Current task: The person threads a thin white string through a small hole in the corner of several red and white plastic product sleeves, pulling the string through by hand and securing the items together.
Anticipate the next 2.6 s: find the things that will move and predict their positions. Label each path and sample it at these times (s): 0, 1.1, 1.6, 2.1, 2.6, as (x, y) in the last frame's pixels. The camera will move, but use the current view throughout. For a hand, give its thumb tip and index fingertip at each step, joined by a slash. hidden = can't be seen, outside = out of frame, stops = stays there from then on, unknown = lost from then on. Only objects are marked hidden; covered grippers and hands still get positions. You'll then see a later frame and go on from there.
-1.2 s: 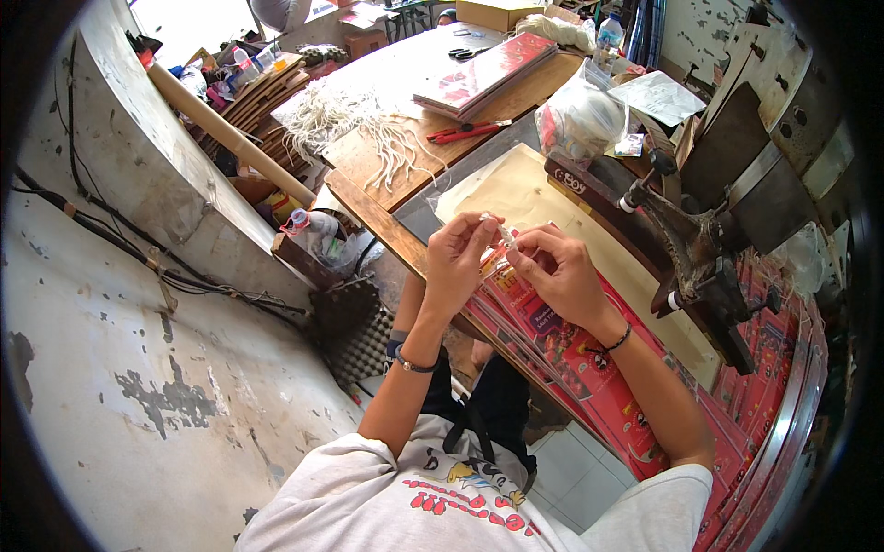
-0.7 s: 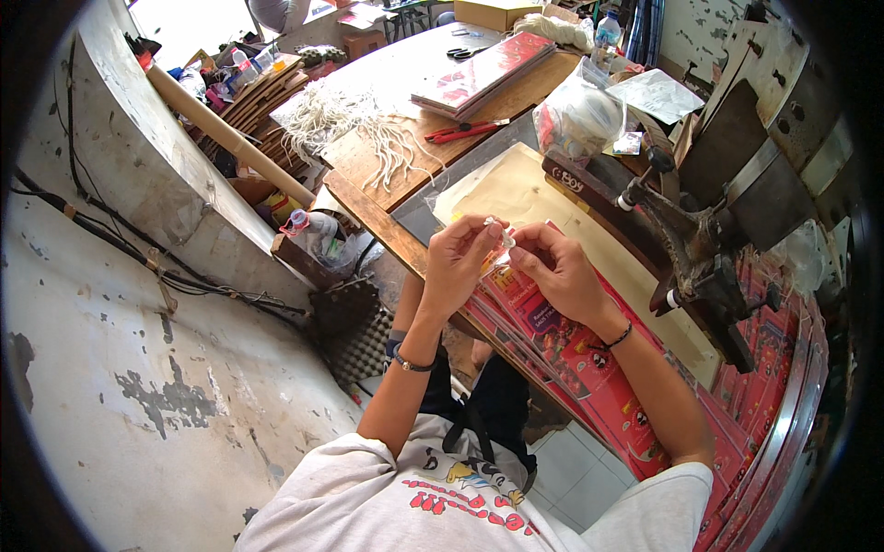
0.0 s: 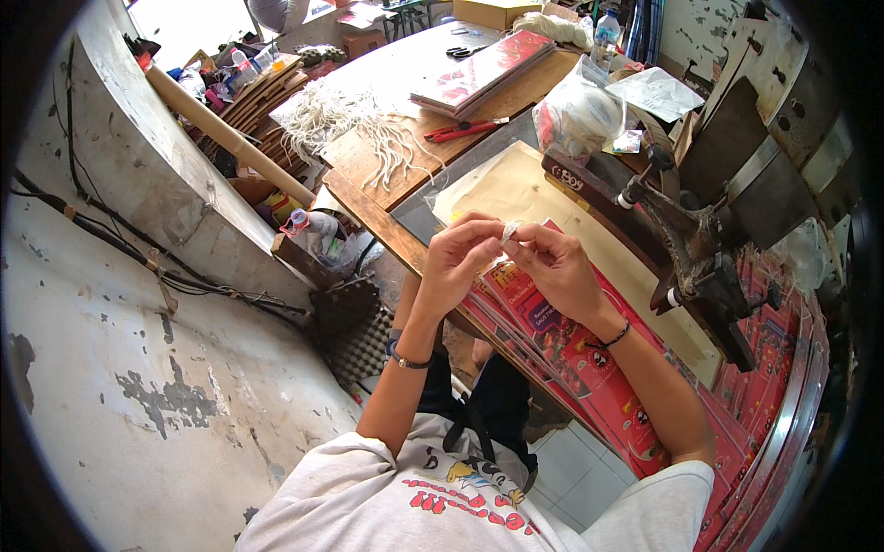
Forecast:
thin white string: (508, 232) (508, 234) (520, 219) (526, 251) (526, 251)
red printed plastic sleeves: (577, 351) (577, 351) (579, 348) (588, 334) (589, 330)
left hand: (498, 239)/(505, 229) (496, 230)/(497, 225) (488, 275)/(489, 245) (488, 296)/(492, 271) (486, 298)/(494, 270)
right hand: (506, 250)/(505, 241) (507, 251)/(504, 244) (525, 237)/(524, 207) (574, 400)/(605, 334) (568, 400)/(610, 337)

